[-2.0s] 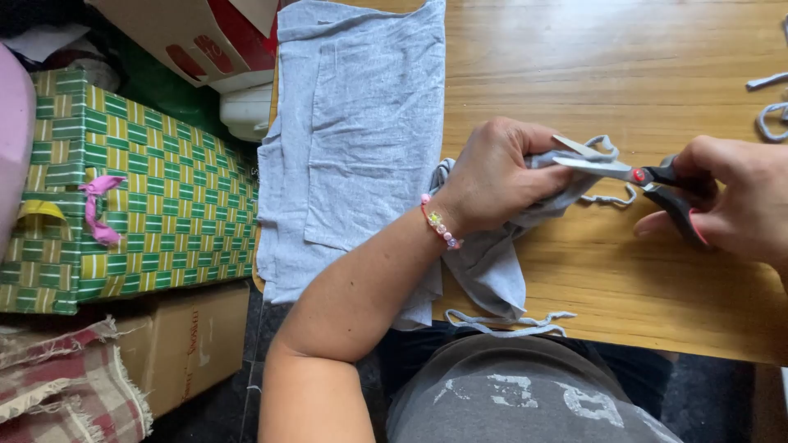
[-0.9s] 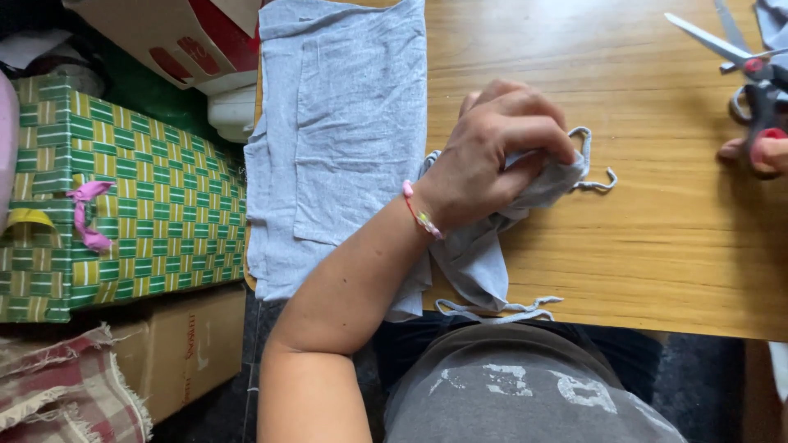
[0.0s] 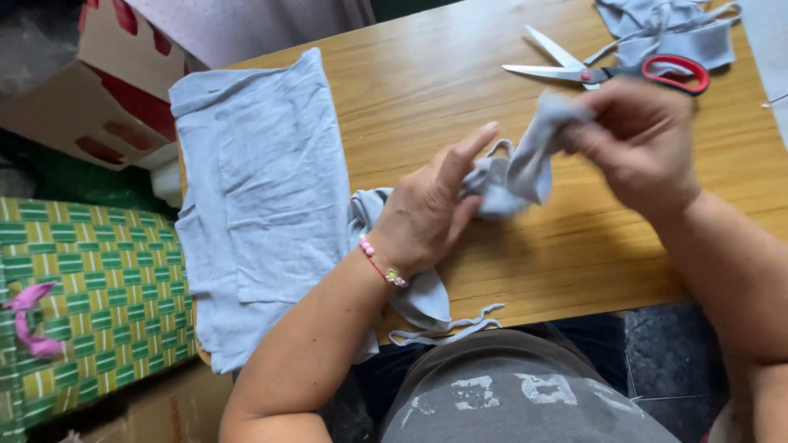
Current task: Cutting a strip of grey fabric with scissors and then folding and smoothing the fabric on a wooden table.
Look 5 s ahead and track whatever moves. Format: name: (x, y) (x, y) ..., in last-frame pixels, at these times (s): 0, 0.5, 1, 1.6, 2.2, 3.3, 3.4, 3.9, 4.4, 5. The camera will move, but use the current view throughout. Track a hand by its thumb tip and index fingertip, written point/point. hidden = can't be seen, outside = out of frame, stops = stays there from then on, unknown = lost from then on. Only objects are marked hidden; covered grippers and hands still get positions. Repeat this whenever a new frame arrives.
long grey fabric piece: (425, 283) (434, 270) (492, 210) (509, 144) (505, 150) (501, 190) (511, 199) (512, 206) (484, 176) (479, 195)
small grey fabric scrap: (539, 145) (600, 51) stops
left hand: (484, 205)/(492, 145) (457, 171)/(465, 188) (476, 185)/(492, 162) (440, 163)/(448, 179) (422, 168)/(430, 127) (498, 168)/(508, 158) (503, 178)/(515, 175) (507, 190)/(511, 189) (443, 158)/(445, 157) (475, 176)/(476, 176)
right hand: (565, 128)/(573, 118) (579, 97)/(570, 87) (525, 152)/(524, 145) (596, 80)/(602, 67) (610, 59)/(621, 50) (568, 136)/(563, 118) (569, 137)/(564, 119) (570, 136)/(565, 122) (563, 114)/(563, 108) (551, 122)/(533, 119)

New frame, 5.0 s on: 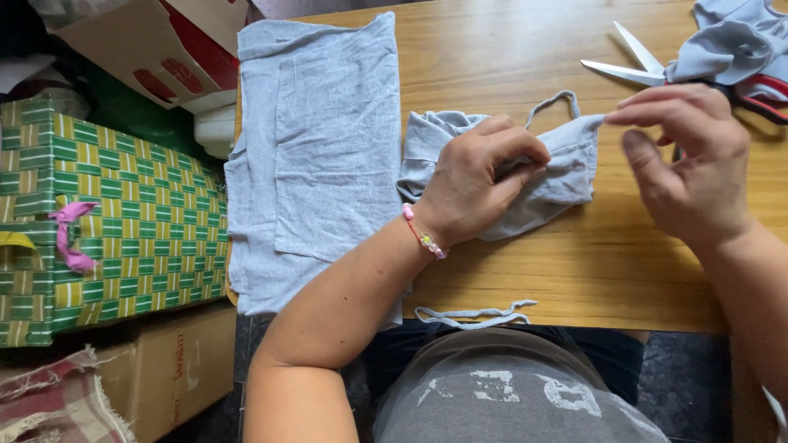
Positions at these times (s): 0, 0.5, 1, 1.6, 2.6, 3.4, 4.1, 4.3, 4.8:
long grey fabric piece: (542, 187) (529, 205) (526, 197) (524, 201) (525, 206) (525, 213) (524, 201) (529, 203) (520, 211)
left hand: (540, 167)/(544, 166) (545, 175)/(551, 172) (525, 163)/(520, 159) (520, 172)/(523, 171) (537, 179)/(544, 174) (541, 169)/(550, 178) (527, 175)/(546, 157) (534, 163)/(537, 164) (541, 192)/(550, 182)
right hand: (630, 126)/(612, 119) (566, 176)/(561, 162) (563, 180)/(562, 168) (559, 182)/(554, 173) (588, 174)/(577, 168) (564, 183)/(571, 178) (583, 168)/(574, 168) (584, 169)/(578, 167) (568, 186)/(574, 178)

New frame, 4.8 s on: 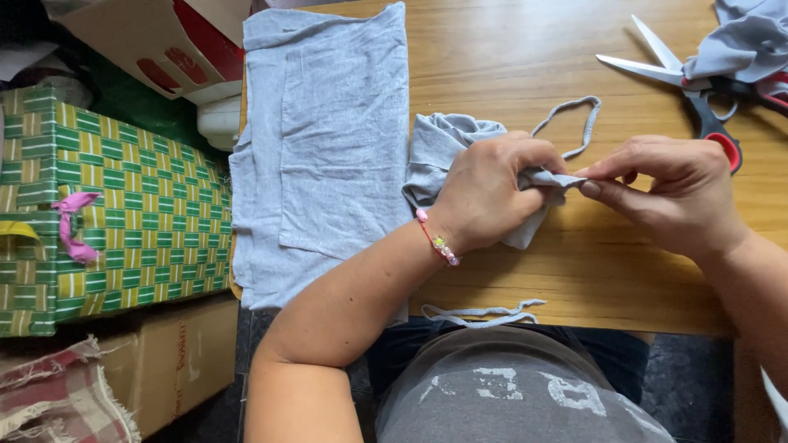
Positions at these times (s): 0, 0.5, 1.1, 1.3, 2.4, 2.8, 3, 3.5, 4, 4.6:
red and black scissors: (686, 81) (686, 81) (686, 81) (686, 81) (686, 81) (688, 78) (678, 73) (626, 88) (599, 160) (596, 163)
long grey fabric piece: (529, 209) (525, 189) (528, 189) (523, 211) (519, 206) (519, 205) (516, 205) (508, 196) (508, 197) (506, 205)
left hand: (552, 191)/(561, 180) (502, 206)/(513, 200) (522, 149)/(543, 152) (559, 168)/(549, 164) (555, 156)/(543, 168) (550, 158)/(557, 159) (556, 162)/(542, 167) (540, 142)/(542, 141) (541, 149)/(543, 132) (537, 158)/(554, 160)
right hand: (579, 185)/(585, 176) (605, 153)/(623, 147) (612, 164)/(611, 151) (601, 164)/(603, 151) (751, 109)/(758, 78) (749, 112)/(757, 98) (728, 105)/(744, 97) (651, 187)/(617, 143) (622, 231)/(640, 177) (615, 217)/(653, 185)

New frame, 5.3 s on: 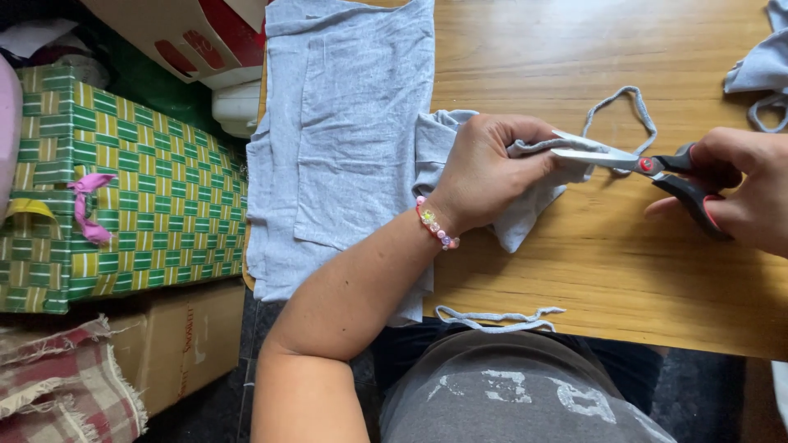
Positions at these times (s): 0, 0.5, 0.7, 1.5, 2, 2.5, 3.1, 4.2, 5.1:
red and black scissors: (646, 165) (644, 166) (648, 165) (656, 163) (642, 170) (674, 156) (670, 159) (657, 169) (645, 172)
long grey fabric piece: (526, 202) (525, 203) (525, 201) (528, 202) (530, 211) (536, 196) (533, 199) (538, 205) (539, 210)
left hand: (568, 155)/(568, 151) (558, 163)/(574, 154) (562, 155)/(571, 151) (561, 157)/(572, 152) (567, 168)/(576, 164) (530, 157)/(526, 160) (566, 161)/(568, 146) (559, 168)/(573, 164) (552, 173)/(571, 171)
right hand: (652, 210)/(699, 183) (649, 206)/(697, 186) (653, 203)/(703, 183) (661, 202)/(703, 176) (647, 210)/(699, 177) (715, 192)/(720, 158) (691, 197)/(721, 168) (662, 209)/(717, 185) (652, 213)/(699, 182)

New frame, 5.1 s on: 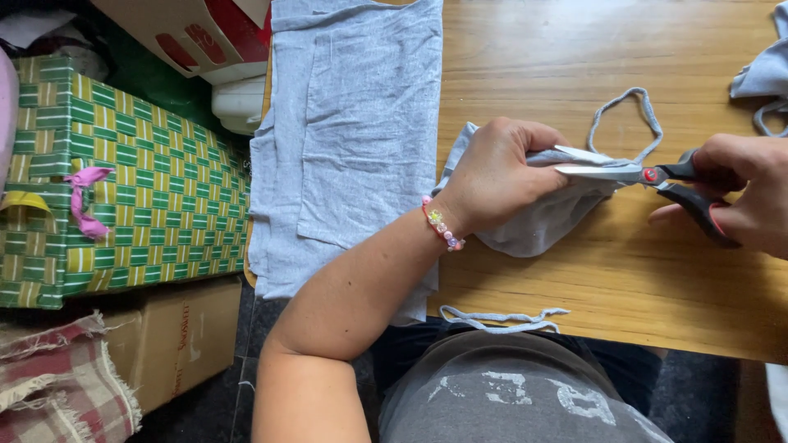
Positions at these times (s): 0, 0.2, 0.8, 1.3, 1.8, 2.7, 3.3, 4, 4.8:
red and black scissors: (650, 176) (647, 177) (673, 167) (681, 159) (693, 152) (659, 170) (661, 170) (666, 167) (653, 172)
long grey fabric piece: (544, 212) (546, 213) (547, 195) (554, 188) (564, 172) (564, 200) stops
left hand: (558, 175)/(577, 173) (563, 180)/(578, 176) (523, 159)/(524, 153) (538, 139)/(541, 128) (532, 108)/(537, 115) (586, 163)/(583, 155) (575, 168)/(587, 163) (573, 159)/(575, 158) (561, 166)/(579, 162)
right hand: (654, 217)/(702, 187) (650, 218)/(696, 189) (724, 203)/(733, 186) (747, 204)/(733, 171) (720, 179)/(746, 169) (662, 212)/(716, 184) (662, 210)/(713, 185) (673, 205)/(720, 185) (653, 213)/(701, 192)

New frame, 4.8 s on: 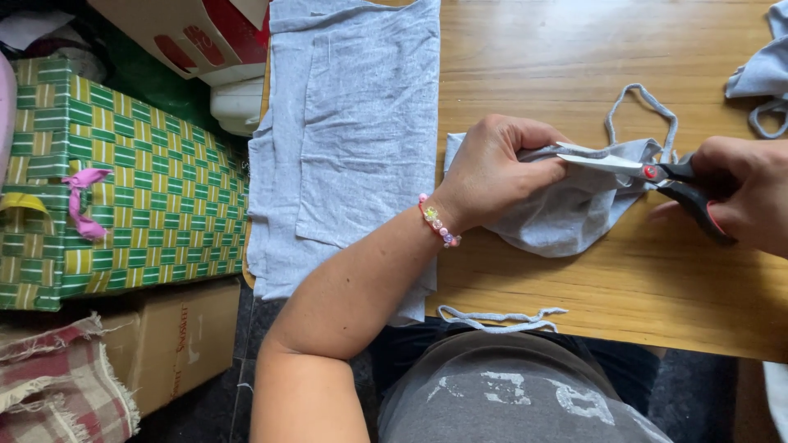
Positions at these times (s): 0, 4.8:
red and black scissors: (650, 172) (679, 161)
long grey fabric piece: (563, 203) (592, 152)
left hand: (559, 166)/(577, 163) (549, 134)/(556, 137)
right hand: (650, 213)/(699, 192) (686, 212)/(745, 184)

